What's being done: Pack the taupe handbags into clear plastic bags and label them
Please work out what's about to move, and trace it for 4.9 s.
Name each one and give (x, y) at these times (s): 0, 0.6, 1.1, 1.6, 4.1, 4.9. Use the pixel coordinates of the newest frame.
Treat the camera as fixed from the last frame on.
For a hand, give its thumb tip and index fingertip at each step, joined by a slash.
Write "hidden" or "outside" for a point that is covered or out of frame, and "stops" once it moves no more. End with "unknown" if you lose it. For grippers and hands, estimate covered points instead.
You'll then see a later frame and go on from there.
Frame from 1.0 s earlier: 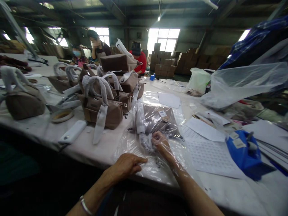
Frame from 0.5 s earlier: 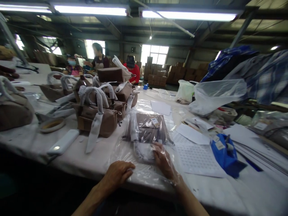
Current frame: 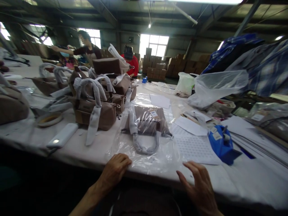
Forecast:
taupe handbag with wrapped handles: (147, 122) (147, 122) (147, 122) (148, 123) (145, 117) (146, 118)
left hand: (126, 163)/(131, 164) (125, 164)/(131, 165) (127, 162)/(126, 163) (125, 137)/(120, 130) (154, 162)/(156, 155) (141, 158)/(141, 160)
right hand: (180, 172)/(181, 164) (188, 155)/(187, 151) (160, 144)/(159, 148) (151, 136)/(156, 125) unknown

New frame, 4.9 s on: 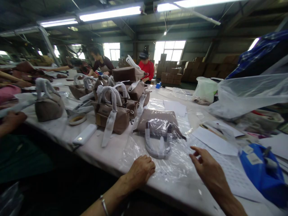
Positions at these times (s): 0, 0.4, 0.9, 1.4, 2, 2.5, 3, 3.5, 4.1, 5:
clear plastic bag: (158, 144) (156, 143) (155, 143) (155, 145) (154, 142) (159, 135) stops
left hand: (152, 169)/(152, 171) (127, 146)/(124, 139) (120, 159)/(120, 152) (115, 176)/(115, 176) (128, 151)/(126, 159) (137, 133)/(138, 135) (143, 133)/(142, 130) (150, 130)/(150, 129) (150, 128)/(149, 129) (150, 127)/(149, 129)
right hand: (190, 156)/(188, 149) (146, 153)/(141, 147) (145, 155)/(142, 148) (145, 156)/(141, 149) (129, 169)/(129, 155) (149, 133)/(150, 136) (154, 129)/(154, 132) (156, 129)/(155, 132) (233, 151)/(234, 150) outside

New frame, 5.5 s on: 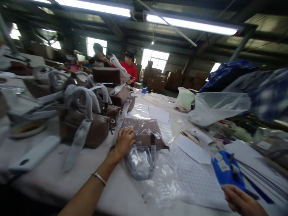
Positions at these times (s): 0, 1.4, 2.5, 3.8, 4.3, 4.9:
taupe handbag with wrapped handles: (143, 136) (141, 135) (140, 136) (139, 133) stops
clear plastic bag: (146, 152) (144, 149) (140, 153) (137, 143) stops
left hand: (133, 141)/(134, 140) (132, 139)/(133, 136) (143, 175)/(146, 173) (138, 140)/(140, 138) (139, 138)/(140, 134) (135, 138)/(135, 137)
right hand: (218, 185)/(221, 188) (158, 128)/(163, 126) (162, 186)/(154, 187) (140, 141)/(140, 145) stops

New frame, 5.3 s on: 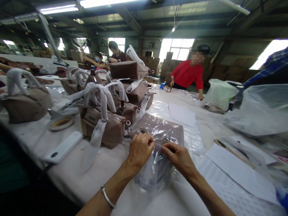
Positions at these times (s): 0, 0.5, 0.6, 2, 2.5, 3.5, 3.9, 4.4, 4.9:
left hand: (150, 142)/(152, 144) (149, 137)/(151, 139) (150, 137)/(151, 139) (149, 138)/(151, 140) (149, 138)/(152, 139) (155, 140)/(158, 137) (179, 160)/(177, 158) (180, 162)/(178, 161) (180, 151)/(177, 153)
right hand: (162, 147)/(161, 151) (223, 180)/(220, 173) outside/(286, 206) unknown

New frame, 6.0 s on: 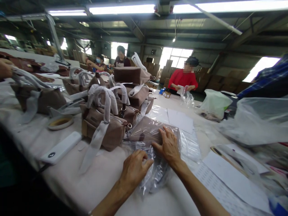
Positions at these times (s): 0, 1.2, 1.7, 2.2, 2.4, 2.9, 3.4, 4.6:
left hand: (150, 159)/(148, 161) (150, 141)/(148, 142) (150, 142)/(148, 142) (150, 143)/(148, 143) (150, 144)/(148, 143) (149, 144)/(148, 138) (150, 145)/(148, 142) (140, 135)/(136, 134)

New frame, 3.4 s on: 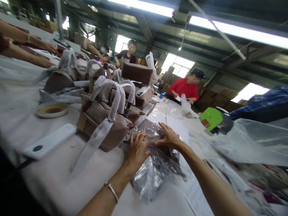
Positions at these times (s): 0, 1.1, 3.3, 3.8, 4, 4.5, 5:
taupe handbag with wrapped handles: (158, 142) (161, 148) hidden hidden hidden hidden hidden
taupe handbag with wrapped handles: (104, 127) (104, 127) (95, 136) (136, 195) (187, 193) (154, 184) (161, 179)
left hand: (150, 150)/(149, 148) (142, 139)/(137, 137) (110, 95)/(106, 95) (200, 167)/(189, 148) outside outside (150, 198)/(152, 191)

